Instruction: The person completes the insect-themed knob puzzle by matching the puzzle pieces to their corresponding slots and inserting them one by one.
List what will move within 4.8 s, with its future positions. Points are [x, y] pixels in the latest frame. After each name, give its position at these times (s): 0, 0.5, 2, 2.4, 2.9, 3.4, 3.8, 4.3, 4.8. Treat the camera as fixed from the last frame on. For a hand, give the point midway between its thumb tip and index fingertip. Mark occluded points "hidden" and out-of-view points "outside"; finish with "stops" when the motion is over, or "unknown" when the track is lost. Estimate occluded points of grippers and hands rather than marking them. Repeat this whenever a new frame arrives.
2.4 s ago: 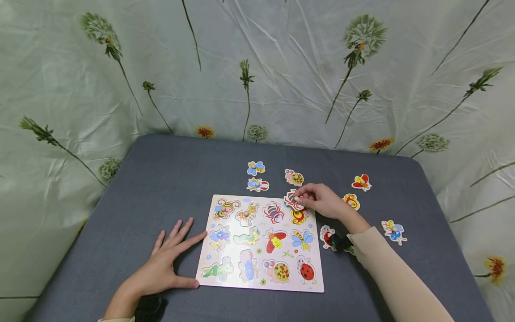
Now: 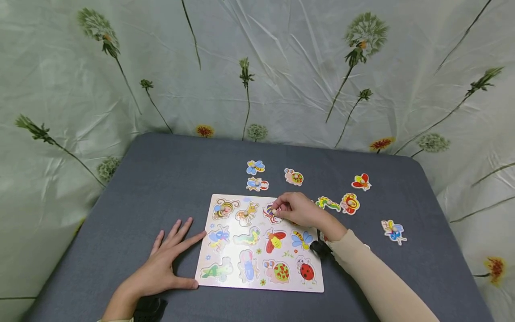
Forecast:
right hand: [271, 215] [272, 214] [340, 192] [349, 196] [349, 205] [349, 207] [353, 203] stops

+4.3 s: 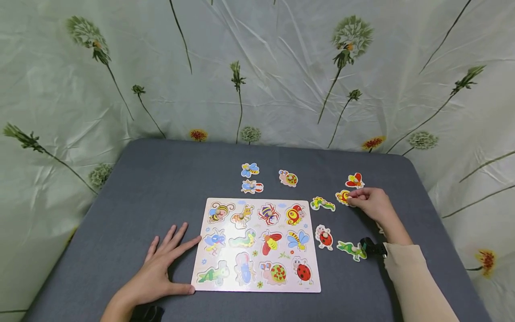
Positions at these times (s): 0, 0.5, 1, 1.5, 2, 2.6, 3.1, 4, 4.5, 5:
red and yellow butterfly puzzle piece: [344, 198] [345, 197] [345, 202] [347, 201] [348, 201] [348, 200] [345, 200] [329, 203] [320, 209] [308, 213]
right hand: [348, 200] [346, 199] [345, 203] [350, 204] [349, 200] [348, 198] [346, 199] [331, 202] [322, 211] [310, 214]

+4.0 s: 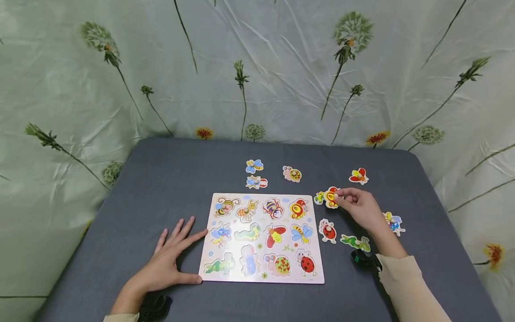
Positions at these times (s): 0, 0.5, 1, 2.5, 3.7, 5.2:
red and yellow butterfly puzzle piece: [332, 198] [322, 204] [311, 208] [298, 209] stops
right hand: [334, 197] [325, 205] [313, 208] [300, 210] [299, 211] [358, 208]

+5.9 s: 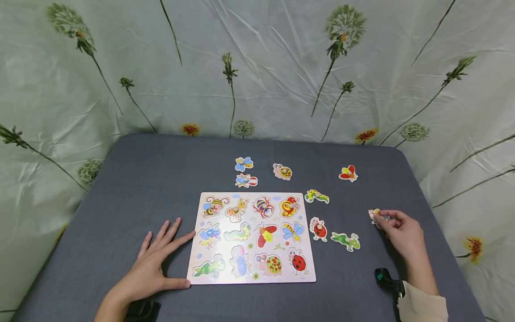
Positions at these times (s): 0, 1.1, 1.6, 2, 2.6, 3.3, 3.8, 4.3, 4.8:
blue mosquito puzzle piece: [378, 218] [376, 217] [368, 222] [369, 221] [366, 220] [355, 212] [321, 210] [282, 212] [256, 215]
right hand: [378, 216] [377, 220] [368, 223] [369, 225] [367, 221] [355, 214] [320, 211] [279, 213] [252, 217]

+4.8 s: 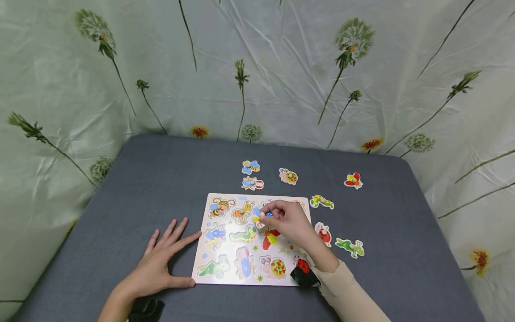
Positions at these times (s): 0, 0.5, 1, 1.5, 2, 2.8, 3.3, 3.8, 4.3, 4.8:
blue mosquito puzzle piece: [263, 216] [242, 224] [222, 231] [218, 235] stops
right hand: [258, 219] [236, 229] [216, 234] [212, 237] [209, 238] [210, 238] [211, 240] [212, 241] [212, 241] [215, 230]

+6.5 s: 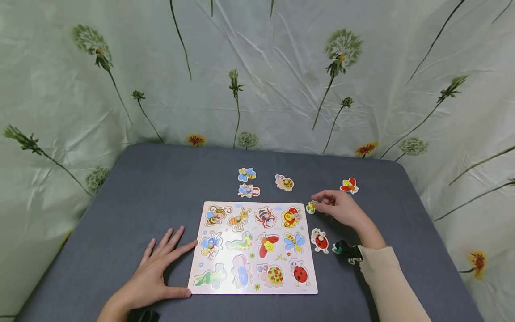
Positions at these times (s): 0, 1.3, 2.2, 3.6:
green caterpillar puzzle piece: [317, 207] [324, 205] [325, 203] [327, 201]
right hand: [312, 203] [322, 206] [324, 204] [326, 201]

